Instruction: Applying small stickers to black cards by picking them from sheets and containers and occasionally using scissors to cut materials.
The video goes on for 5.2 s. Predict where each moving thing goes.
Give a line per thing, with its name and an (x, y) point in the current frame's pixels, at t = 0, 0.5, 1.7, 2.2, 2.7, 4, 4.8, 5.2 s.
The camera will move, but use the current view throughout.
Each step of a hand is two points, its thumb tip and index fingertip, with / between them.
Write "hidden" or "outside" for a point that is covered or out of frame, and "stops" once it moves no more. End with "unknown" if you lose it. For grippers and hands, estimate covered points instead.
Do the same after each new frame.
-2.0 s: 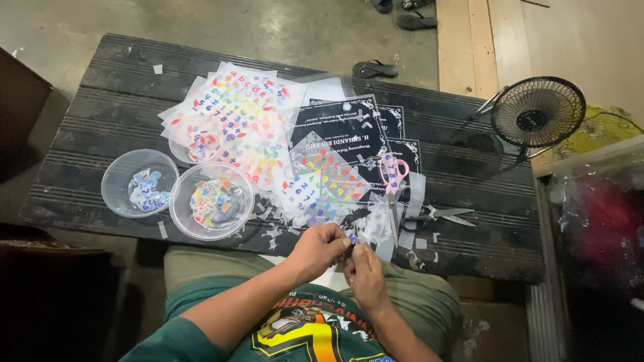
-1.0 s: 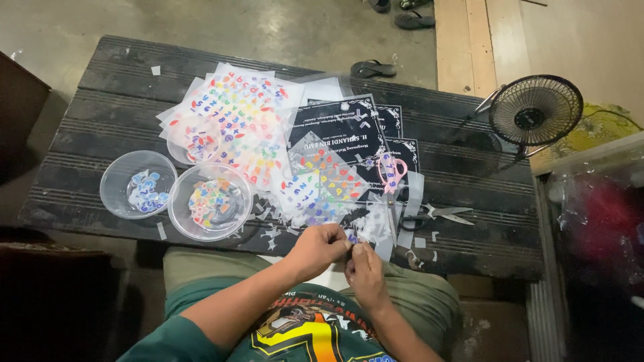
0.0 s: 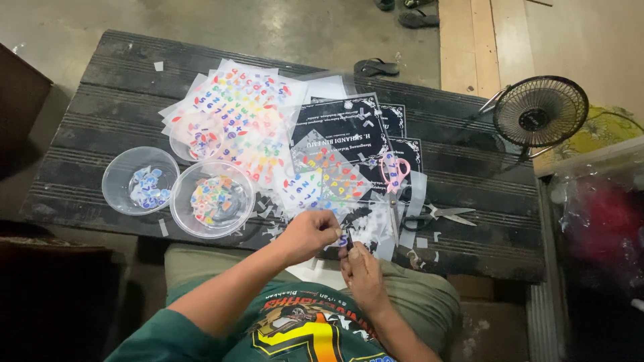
small dark thread snips: (349, 243) (352, 242) (350, 244) (352, 241) (351, 240) (368, 235) (348, 240) (349, 240)
left hand: (338, 232)/(334, 237) (345, 233)/(339, 241) (340, 234)/(335, 240) (342, 232)/(341, 235) (345, 232)/(343, 226) (338, 239)/(338, 229) stops
right hand: (352, 247)/(339, 260) (355, 247)/(349, 263) (352, 250)/(346, 263) (353, 248)/(350, 262) (355, 246)/(344, 252) (349, 241)/(352, 230) (352, 245)/(338, 251) (353, 245)/(340, 254)

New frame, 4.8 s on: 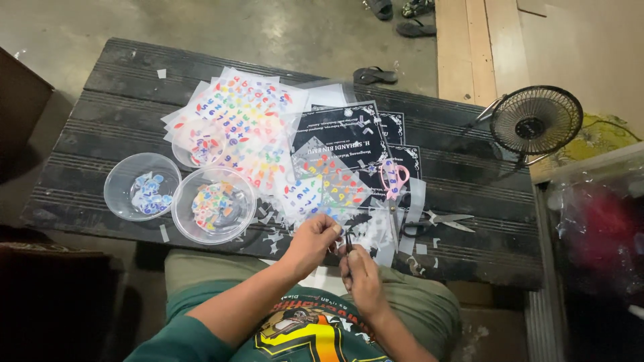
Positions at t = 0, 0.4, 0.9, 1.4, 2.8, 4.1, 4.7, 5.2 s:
left hand: (339, 226)/(335, 234) (338, 226)/(335, 234) (343, 232)/(339, 241) (341, 234)/(337, 241) (345, 240)/(338, 249) stops
right hand: (352, 250)/(338, 257) (353, 250)/(340, 260) (352, 252)/(347, 269) (353, 252)/(340, 263) (352, 253)/(347, 269) stops

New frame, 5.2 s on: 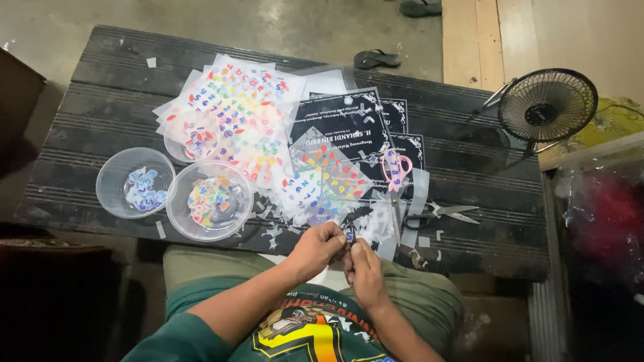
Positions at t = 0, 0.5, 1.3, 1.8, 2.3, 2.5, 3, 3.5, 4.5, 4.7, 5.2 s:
small dark thread snips: (353, 240) (353, 240) (350, 247) (350, 245) (363, 252) (369, 247) (377, 243) (378, 244) stops
small blue number 5 sticker: (349, 236) (349, 236) (347, 240) (347, 243) (325, 216) (313, 214) hidden hidden hidden hidden hidden
left hand: (344, 237)/(339, 245) (345, 236)/(340, 244) (344, 231)/(340, 241) (344, 234)/(338, 245) (324, 216)/(321, 224) (310, 213)/(304, 223) (240, 206)/(235, 212) (224, 207)/(221, 203) (220, 209)/(210, 206) (195, 200)/(185, 195) (136, 189)/(114, 184)
right hand: (356, 244)/(350, 263) (355, 243)/(349, 262) (354, 246)/(345, 262) (353, 247)/(348, 267) (370, 240)/(357, 238) (370, 240)/(363, 235) (373, 238)/(370, 234) (374, 239)/(372, 235) (379, 237)/(373, 233) stops

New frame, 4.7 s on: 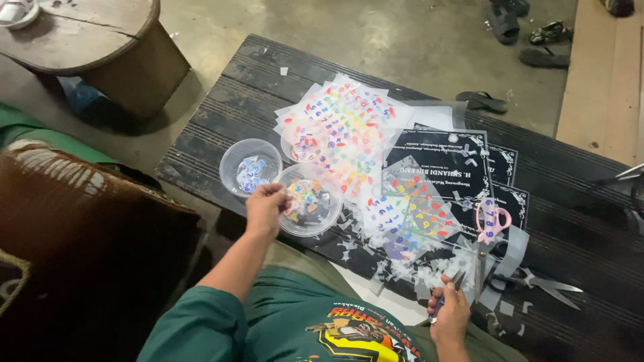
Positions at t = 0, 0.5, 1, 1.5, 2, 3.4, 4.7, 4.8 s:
small dark thread snips: (447, 295) (446, 296) (449, 301) (450, 294) (468, 294) (484, 247) (433, 289) (433, 289)
sticker strip with blue numbers 6789: (490, 218) (490, 218) (490, 218) (490, 218) (490, 218) (486, 223) (399, 282) (399, 283)
left hand: (286, 195)/(279, 188) (243, 172)/(227, 163) (364, 261)/(368, 250) (391, 267)/(393, 237) (393, 273)/(392, 241) (397, 268)/(387, 230) (383, 280)/(382, 259) (389, 276)/(383, 256)
right hand: (450, 285)/(443, 279) (452, 285)/(444, 278) (454, 289)/(450, 280) (447, 288)/(442, 284) (454, 292)/(456, 288) (478, 240)/(479, 244) (417, 290)/(419, 287) (417, 292)/(419, 288)

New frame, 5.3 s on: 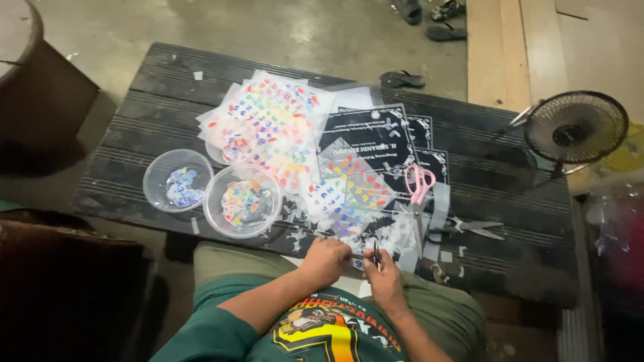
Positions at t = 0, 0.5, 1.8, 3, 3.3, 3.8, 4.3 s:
sticker strip with blue numbers 6789: (355, 262) (346, 241) (352, 253) (359, 256) hidden hidden hidden
small blue number 6 sticker: hidden hidden hidden hidden (354, 243) (366, 236) (367, 242)
left hand: (343, 262)/(346, 263) (338, 243)/(341, 238) (346, 247)/(339, 211) (351, 256)/(349, 258) (348, 242)/(344, 247) (361, 234)/(351, 241) (361, 239)/(354, 247)
right hand: (366, 260)/(366, 257) (379, 255)/(374, 253) (359, 258)/(361, 258) (364, 258)/(363, 257) (387, 251)/(370, 245) (381, 262)/(362, 256) (375, 260)/(361, 265)

